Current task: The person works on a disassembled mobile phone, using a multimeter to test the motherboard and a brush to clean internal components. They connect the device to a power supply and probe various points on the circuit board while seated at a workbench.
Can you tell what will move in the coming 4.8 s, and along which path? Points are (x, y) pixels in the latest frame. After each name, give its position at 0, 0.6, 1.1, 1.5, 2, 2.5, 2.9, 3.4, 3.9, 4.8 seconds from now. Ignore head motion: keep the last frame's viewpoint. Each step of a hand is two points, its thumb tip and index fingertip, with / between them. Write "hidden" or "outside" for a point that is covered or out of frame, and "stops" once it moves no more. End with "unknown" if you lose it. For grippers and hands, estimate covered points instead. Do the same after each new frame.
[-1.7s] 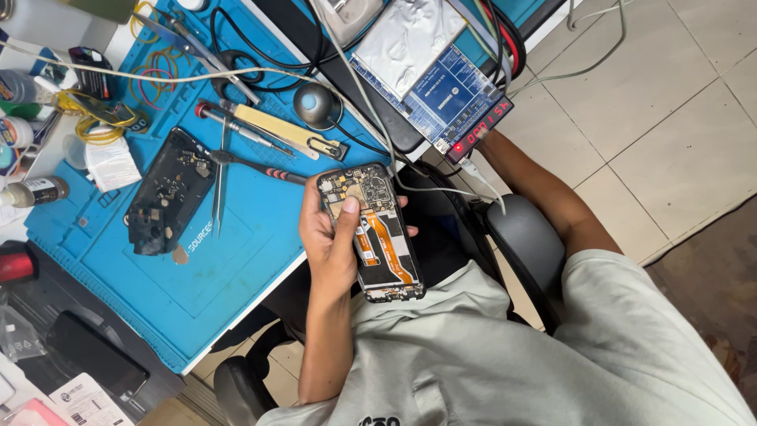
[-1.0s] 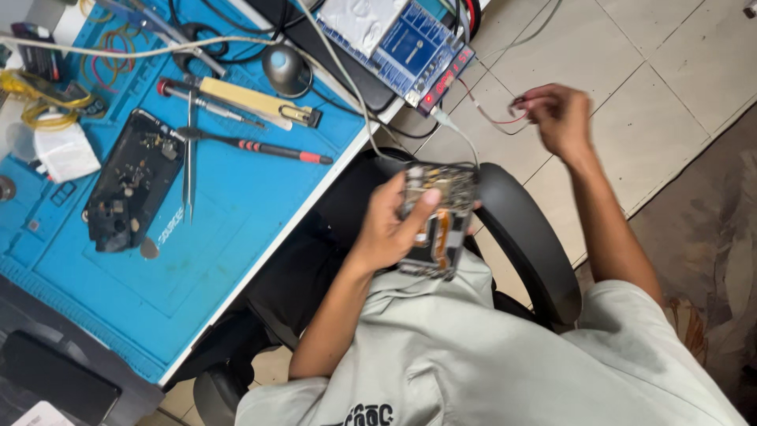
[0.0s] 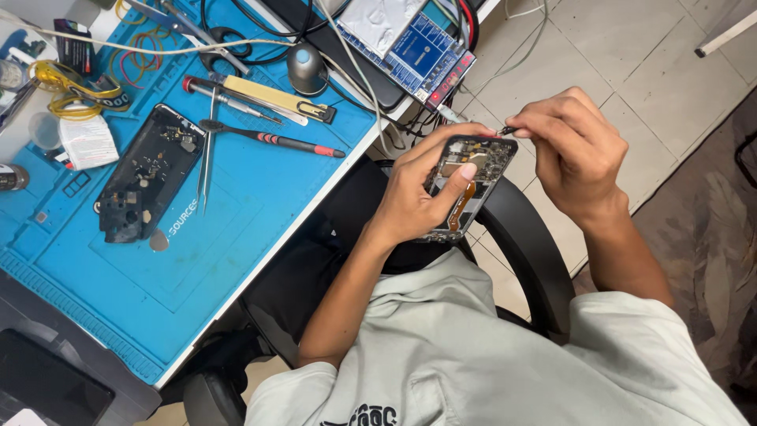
disassembled phone with exposed motherboard: (464, 188) (437, 182) (436, 182) (434, 182) (473, 198) (469, 208) (464, 207) (420, 212) (354, 159) (338, 143)
red test probe: hidden hidden hidden hidden (429, 175) (442, 184) (452, 162) (515, 104) (454, 126) (391, 124)
black alligator clip lead: (507, 130) (496, 142) (486, 148) (481, 152) hidden hidden hidden (460, 171) (381, 100) (360, 85)
left hand: (474, 166)/(486, 140) (436, 149)/(447, 125) (437, 158)/(447, 137) (435, 159)/(444, 137) (456, 216)/(464, 193) (468, 219)/(468, 198) (457, 215)/(460, 194) (420, 188)/(416, 170) (341, 127)/(340, 118) (329, 118)/(321, 106)
right hand: (530, 117)/(518, 117) (506, 137)/(501, 131) (496, 147)/(489, 141) (492, 154)/(485, 145) (459, 154)/(447, 144) (458, 189)/(444, 182) (462, 174)/(456, 175) (506, 106)/(508, 103) (433, 127)/(447, 117) (368, 120)/(375, 115)

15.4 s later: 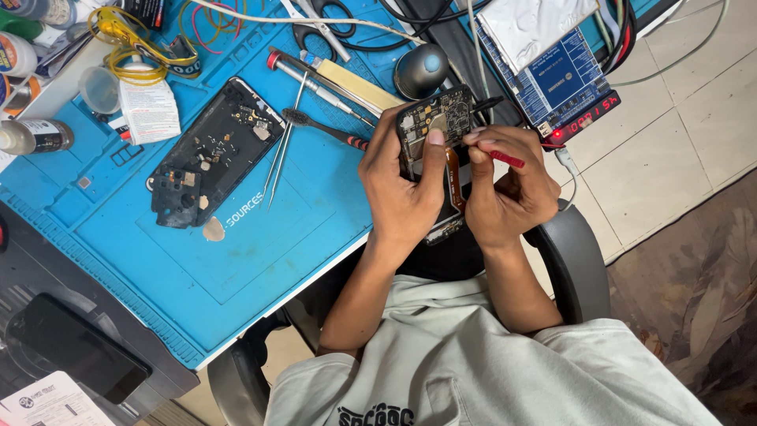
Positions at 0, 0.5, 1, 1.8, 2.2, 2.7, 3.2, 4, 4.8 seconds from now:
red test probe: (499, 156) (499, 156) (498, 155) (498, 153) (498, 154) (498, 154) (498, 155) (679, 162) (677, 140)
black alligator clip lead: (487, 103) (487, 104) (487, 103) (487, 102) (487, 103) (487, 103) (487, 103) (489, 108) (503, 129)
left hand: (436, 131)/(430, 112) (437, 131)/(432, 112) (437, 131)/(431, 111) (436, 130)/(430, 110) (436, 130)/(431, 112) (436, 131)/(432, 113) (436, 131)/(430, 111) (434, 130)/(434, 120) (438, 142)/(442, 130)
right hand: (472, 140)/(483, 137) (472, 140)/(483, 138) (471, 140)/(483, 137) (471, 139)/(483, 136) (472, 140)/(482, 135) (471, 139)/(482, 136) (471, 139)/(482, 136) (663, 160)/(666, 154) (671, 137)/(691, 124)

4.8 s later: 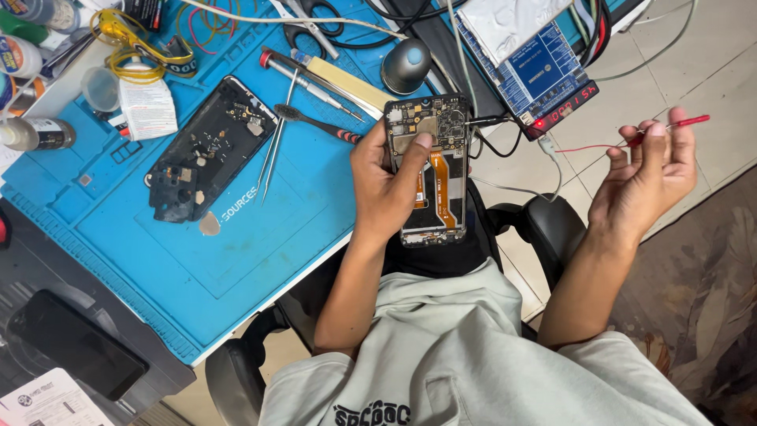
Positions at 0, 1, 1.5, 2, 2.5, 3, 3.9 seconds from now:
disassembled phone with exposed motherboard: (429, 169) (507, 178) (511, 181) (506, 183) (506, 183) (502, 182) (499, 183)
red test probe: (667, 128) (594, 137) (587, 144) (576, 147) (576, 146) (573, 148) (583, 149)
black alligator clip lead: (486, 121) (566, 169) (565, 177) (557, 181) stops
left hand: (424, 136)/(428, 124) (522, 170)/(513, 90) (530, 170)/(516, 83) (531, 171)/(513, 88) (526, 168)/(522, 81) (523, 169)/(520, 78) (518, 172)/(517, 98)
right hand: (660, 125)/(681, 111) (561, 178)/(572, 160) (559, 184)/(568, 165) (551, 189)/(560, 171) stops

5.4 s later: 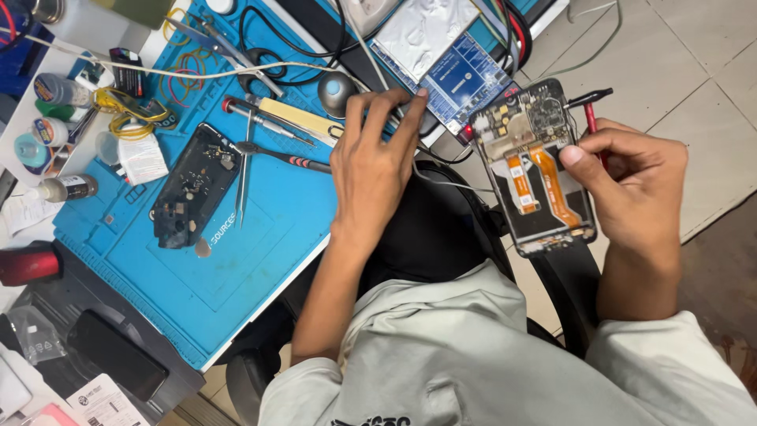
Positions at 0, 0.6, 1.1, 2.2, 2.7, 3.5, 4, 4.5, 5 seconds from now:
disassembled phone with exposed motherboard: (535, 168) (510, 157) (581, 106) (567, 110) (566, 110) (569, 109) stops
red test probe: (591, 121) (569, 116) (637, 81) (623, 81) (620, 80) (625, 77) (622, 80) (625, 78) (629, 77)
black alligator clip lead: (590, 97) (580, 93) (667, 42) (650, 46) (646, 46) (652, 44) (651, 45) (654, 45) (659, 45)
left hand: (411, 127)/(422, 92) (416, 124)/(422, 86) (410, 118)/(415, 87) (410, 112)/(416, 87) (405, 122)/(411, 88) (403, 115)/(416, 81) (420, 112)/(411, 101) (417, 107)/(416, 89) (409, 101)/(421, 85)
right hand: (565, 151)/(568, 162) (550, 145)/(545, 155) (630, 97)/(603, 115) (618, 100)/(596, 121) (612, 98)/(594, 119) (618, 97)/(598, 118) (615, 98)/(597, 115) (618, 97)/(600, 118) (622, 99)/(602, 121)

